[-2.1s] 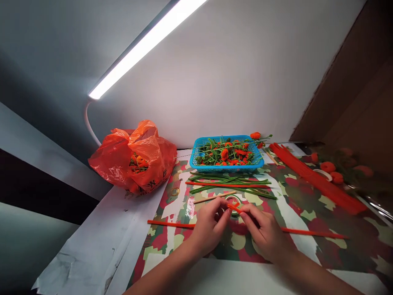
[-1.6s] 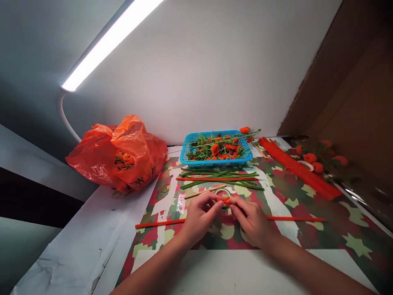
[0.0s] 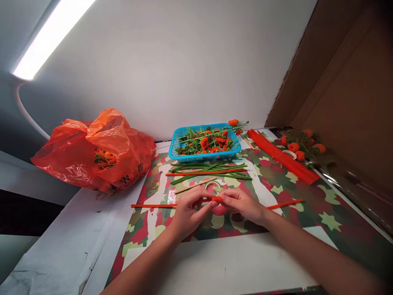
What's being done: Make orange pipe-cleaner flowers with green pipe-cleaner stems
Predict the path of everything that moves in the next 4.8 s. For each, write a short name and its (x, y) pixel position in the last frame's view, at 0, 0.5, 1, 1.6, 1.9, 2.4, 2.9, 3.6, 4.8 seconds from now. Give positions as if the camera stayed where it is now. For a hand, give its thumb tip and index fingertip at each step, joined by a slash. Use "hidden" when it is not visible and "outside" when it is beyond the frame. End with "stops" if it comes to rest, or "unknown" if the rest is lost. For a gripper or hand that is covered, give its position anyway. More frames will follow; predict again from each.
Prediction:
orange pipe cleaner: (173, 206) (174, 205) (174, 205) (172, 198) (172, 193) (168, 194) (166, 210) (186, 219) (170, 211)
orange pipe cleaner: (270, 207) (272, 207) (274, 207) (310, 222) (220, 195) (285, 191) (252, 180) stops
left hand: (216, 202)/(217, 200) (219, 207)/(219, 206) (219, 207)/(218, 208) (216, 202)/(217, 203) (213, 197)/(216, 199) (211, 196)/(214, 198) (213, 194)/(210, 200) (214, 199)/(208, 204) (214, 195)/(213, 199)
right hand: (220, 195)/(219, 208) (219, 199)/(221, 213) (219, 201)/(225, 212) (217, 199)/(220, 204) (218, 195)/(218, 199) (216, 195)/(216, 197) (216, 192)/(219, 197) (219, 199)/(217, 203) (219, 192)/(218, 196)

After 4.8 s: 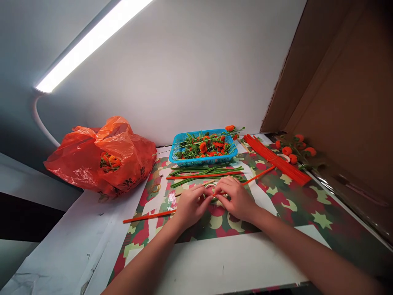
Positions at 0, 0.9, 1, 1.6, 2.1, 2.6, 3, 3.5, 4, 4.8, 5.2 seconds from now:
orange pipe cleaner: (171, 212) (162, 226) (165, 220) (168, 209) (174, 201) (173, 207) (171, 211) (170, 203) (170, 207) (168, 209) (174, 206)
orange pipe cleaner: (247, 182) (240, 175) (241, 174) (256, 193) (264, 202) (260, 200) (257, 196) (268, 200) (266, 200) (258, 200) (261, 201)
right hand: (217, 194)/(216, 197) (217, 191)/(217, 195) (217, 190)/(217, 195) (216, 192)/(214, 197) (217, 198)/(221, 204) (218, 193)/(217, 198) (217, 194)/(215, 198) (217, 200)/(219, 204) (218, 199)/(219, 201) (219, 196)/(216, 199) (221, 200)/(219, 203)

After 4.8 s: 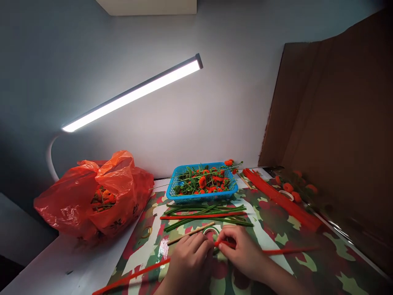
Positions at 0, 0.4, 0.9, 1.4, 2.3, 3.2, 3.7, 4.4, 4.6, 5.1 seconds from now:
orange pipe cleaner: (160, 264) (167, 259) (213, 248) (210, 250) (213, 247) (162, 261) (165, 263) (162, 257) (162, 257) (162, 253)
orange pipe cleaner: (269, 252) (272, 253) (268, 250) (263, 242) (261, 242) (262, 245) (263, 246) (263, 246) (263, 243) (265, 247)
left hand: (210, 244)/(213, 250) (210, 248)/(211, 255) (203, 246)/(209, 252) (199, 249)/(203, 256) (208, 247)/(211, 253) (213, 250)/(212, 256) (214, 251)/(213, 260) (213, 248)/(213, 251) (211, 247)/(211, 252) (211, 248)/(210, 253)
right hand: (222, 244)/(218, 249) (225, 251)/(222, 255) (221, 246)/(218, 249) (217, 250)/(217, 251) (223, 246)/(220, 251) (221, 247)/(218, 253) stops

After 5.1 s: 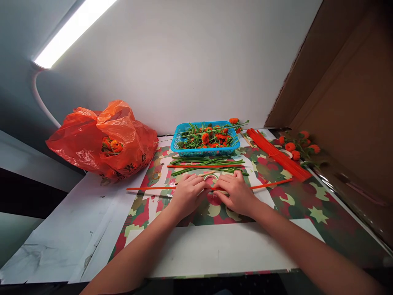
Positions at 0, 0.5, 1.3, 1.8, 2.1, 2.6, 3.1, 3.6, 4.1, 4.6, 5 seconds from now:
orange pipe cleaner: (169, 188) (169, 185) (224, 157) (213, 145) (222, 162) (216, 182) (224, 173) (221, 177) (219, 181) (218, 183) (215, 187)
orange pipe cleaner: (255, 188) (256, 186) (308, 148) (288, 151) (295, 161) (291, 158) (290, 157) (285, 164) stops
thin wooden stick: (200, 175) (200, 175) (200, 175) (200, 175) (200, 175) (200, 175) (195, 173) (204, 169) stops
left hand: (209, 187)/(209, 191) (209, 190)/(210, 193) (186, 168)/(187, 172) (167, 160)/(171, 167) (183, 167)/(184, 169) (192, 174)/(197, 177) (187, 174)/(187, 177) (197, 174)/(194, 175) stops
right hand: (217, 189)/(216, 192) (218, 188)/(219, 195) (265, 150)/(255, 151) (304, 145)/(289, 138) (243, 166)/(245, 145) (221, 179)/(210, 178) (228, 176)/(221, 175) (224, 177)/(221, 180) (221, 181)/(219, 186) (219, 184)/(217, 189) (215, 188)/(212, 190)

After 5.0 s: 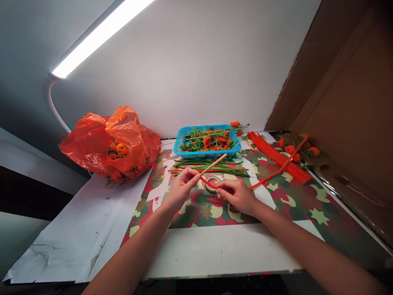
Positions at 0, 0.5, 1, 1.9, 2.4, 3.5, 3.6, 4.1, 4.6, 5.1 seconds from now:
thin wooden stick: (207, 170) (210, 170) (211, 170) (217, 183) (226, 210) (222, 182) (222, 182) (218, 177) (223, 180) (224, 180)
left hand: (200, 175)/(197, 177) (202, 178)/(200, 180) (203, 178)/(202, 179) (205, 184)/(201, 187) (214, 202)/(208, 203) (212, 187)/(211, 192) (212, 186)/(210, 190) (210, 183)/(206, 186) (212, 186)/(212, 188) (211, 185)/(211, 190)
right hand: (218, 189)/(214, 192) (217, 187)/(217, 192) (217, 187)/(219, 192) (219, 188)/(219, 193) (222, 189)/(221, 194) (217, 194)/(216, 199) (218, 195)/(216, 199) (216, 195)/(213, 194) (213, 190)/(211, 187) (214, 187)/(210, 184)

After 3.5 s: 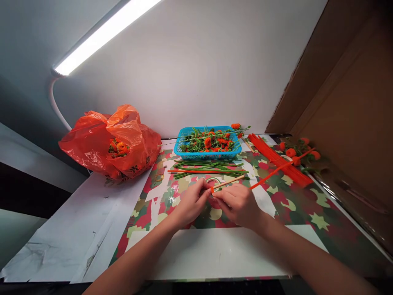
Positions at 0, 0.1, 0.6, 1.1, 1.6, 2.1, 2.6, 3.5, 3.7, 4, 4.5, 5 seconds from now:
orange pipe cleaner: (213, 191) (213, 191) (218, 193) (215, 188) (214, 187) (215, 196) (217, 204) (214, 185) (218, 194) (219, 202) (215, 196) (215, 191)
orange pipe cleaner: (282, 167) (283, 167) (285, 170) (285, 172) (284, 172) (289, 173) (288, 171) (288, 169) (291, 168) (291, 168) (288, 170) (287, 174)
thin wooden stick: (222, 184) (222, 184) (219, 179) (225, 182) (225, 182) (225, 191) (232, 213) (222, 178) (231, 191) (227, 205) (221, 198) (218, 192)
left hand: (212, 189)/(210, 193) (212, 187)/(210, 192) (210, 184)/(206, 188) (212, 187)/(212, 190) (211, 187)/(211, 192) (213, 195)/(206, 200) (218, 206)/(210, 210) (211, 184)/(208, 191) (216, 192)/(211, 199) (216, 203)/(212, 209) (213, 195)/(208, 200) (213, 191)/(210, 196)
right hand: (218, 196)/(216, 201) (218, 197)/(216, 200) (216, 197)/(213, 196) (213, 191)/(211, 188) (214, 189)/(210, 186) (215, 198)/(212, 198) (220, 198)/(221, 202) (216, 188)/(218, 196) (219, 197)/(225, 202) (221, 202)/(222, 206) (219, 188)/(219, 194) (219, 190)/(218, 195)

